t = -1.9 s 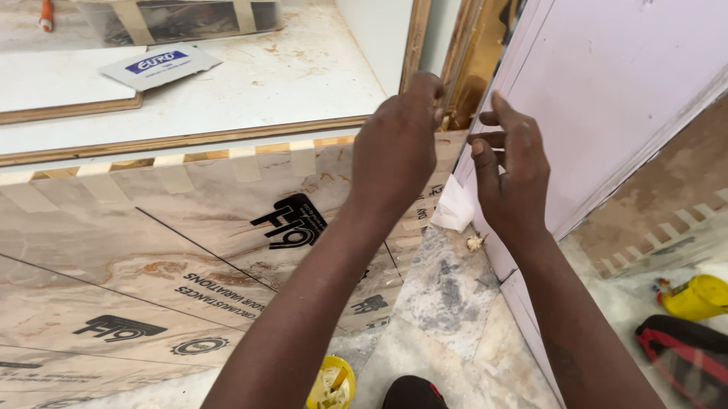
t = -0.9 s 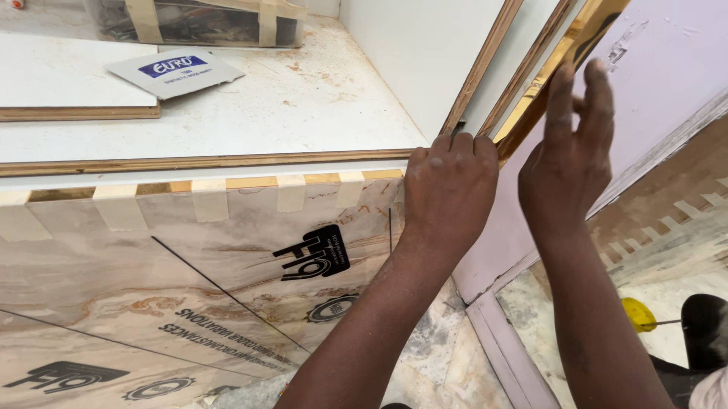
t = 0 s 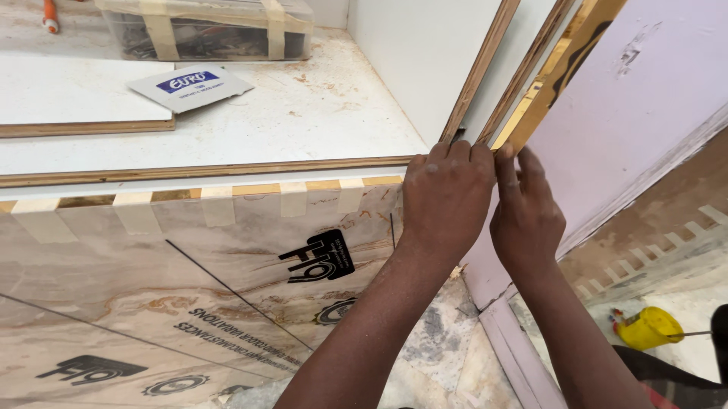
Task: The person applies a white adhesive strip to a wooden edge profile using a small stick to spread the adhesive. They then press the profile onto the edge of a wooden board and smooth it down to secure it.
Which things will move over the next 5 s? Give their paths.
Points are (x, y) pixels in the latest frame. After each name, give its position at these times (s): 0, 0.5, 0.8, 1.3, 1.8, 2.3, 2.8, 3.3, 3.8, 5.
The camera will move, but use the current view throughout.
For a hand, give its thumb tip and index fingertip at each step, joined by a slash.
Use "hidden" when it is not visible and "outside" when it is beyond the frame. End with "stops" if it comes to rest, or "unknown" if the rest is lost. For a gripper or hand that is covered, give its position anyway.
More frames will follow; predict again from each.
gold edge profile strip: (563, 62) (553, 83) (557, 78) (581, 74) (594, 68) (594, 57) (594, 47) (593, 50) (582, 67) (561, 97)
left hand: (476, 170)/(474, 169) (479, 172)/(477, 174) (482, 175)/(478, 175) (512, 157)/(506, 148) outside (614, 10)/outside (599, 30)/(601, 12) (597, 35)/(601, 13) (599, 35)/outside (581, 52)/(593, 7)
right hand: (519, 176)/(512, 135) (515, 182)/(513, 146) (549, 143)/(546, 109) (652, 63)/(646, 43) outside outside (600, 25)/outside (596, 23)/outside (600, 27)/outside (598, 37)/(623, 14)

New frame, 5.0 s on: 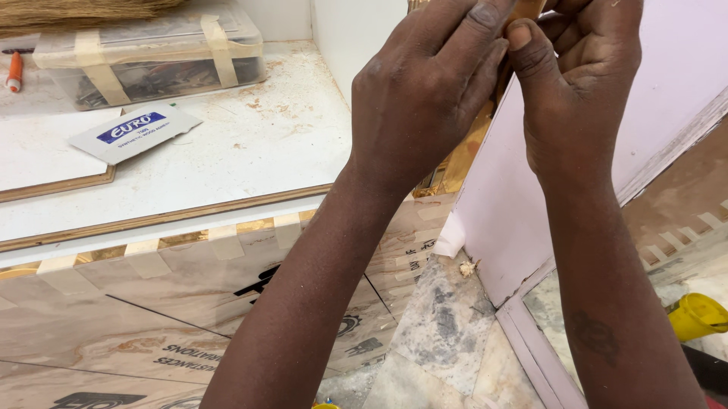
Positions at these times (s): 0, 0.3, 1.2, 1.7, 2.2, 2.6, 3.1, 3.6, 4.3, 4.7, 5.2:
gold edge profile strip: (491, 102) (486, 107) (487, 120) (499, 89) (503, 57) (501, 51) (496, 53) (490, 99) (484, 115) (477, 123) (471, 125)
left hand: (502, 49)/outside (504, 59)/outside (491, 88)/(478, 42) (476, 131)/(486, 55) (456, 69)/outside (464, 77)/outside (482, 85)/(451, 31) (479, 148)/(444, 125) (474, 157)/(437, 134) (458, 186)/(434, 154) (427, 164)/(423, 165)
right hand: (512, 32)/outside (509, 47)/outside (499, 83)/(533, 43) (476, 133)/(529, 66) (472, 129)/(541, 38) (472, 127)/(541, 37) (477, 135)/(547, 51) (460, 175)/(513, 110) (436, 200)/(465, 149) (471, 170)/(473, 119) (455, 192)/(469, 140)

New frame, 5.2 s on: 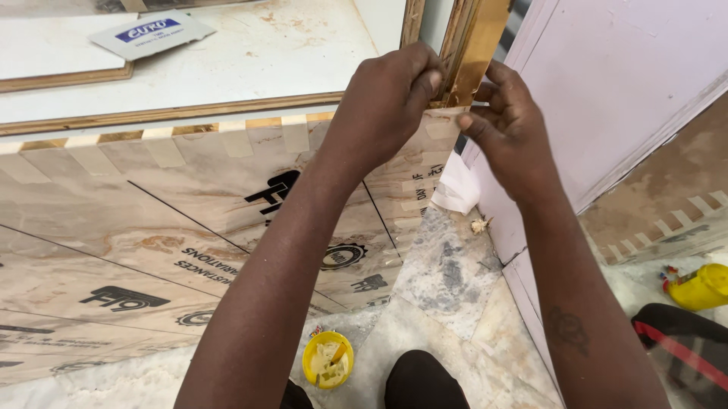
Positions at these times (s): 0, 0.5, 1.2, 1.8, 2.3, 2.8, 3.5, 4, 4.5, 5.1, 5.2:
gold edge profile strip: (482, 40) (483, 38) (481, 26) (479, 30) (488, 6) outside outside hidden hidden hidden hidden
yellow adhesive tub with stick: (328, 359) (328, 359) (328, 359) (328, 359) (328, 359) (328, 359) (328, 359) (328, 359) (328, 359) (317, 363) (301, 360)
left hand: (434, 76)/(430, 79) (445, 80)/(427, 80) (445, 111)/(431, 96) (442, 110)/(432, 88) (434, 109)/(436, 91) (420, 103)/(436, 59) (341, 89)/(322, 97) (35, 59)/(27, 69) unknown
right hand: (460, 110)/(479, 61) (447, 107)/(464, 69) (468, 113)/(466, 99) (467, 116)/(467, 98) (452, 102)/(462, 80) (466, 50)/(477, 33) (448, 53)/(490, 9) (224, 139)/(239, 92) (291, 126)/(303, 128) (174, 135)/(189, 92) (190, 125)/(205, 87)

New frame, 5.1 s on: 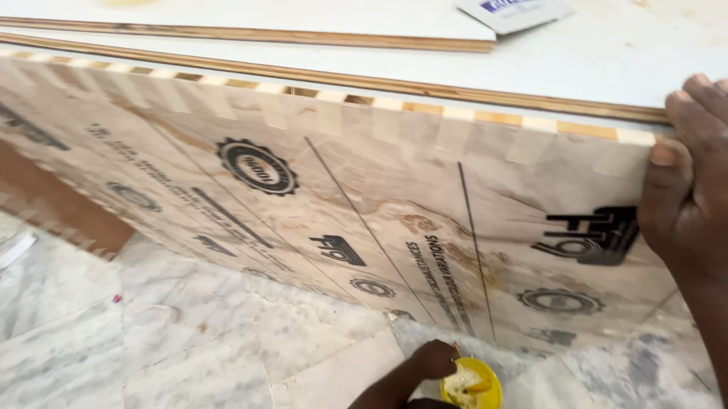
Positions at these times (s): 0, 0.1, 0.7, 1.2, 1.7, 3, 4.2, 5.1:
yellow adhesive tub with stick: (471, 386) (456, 373) (285, 334) hidden hidden hidden hidden hidden
left hand: (455, 367)/(455, 364) (440, 355)/(439, 350) (238, 282)/(227, 288) outside outside unknown
right hand: (650, 145)/(678, 97) (662, 137)/(678, 94) (597, 138)/(627, 103) (615, 132)/(652, 99) (724, 105)/outside outside outside outside

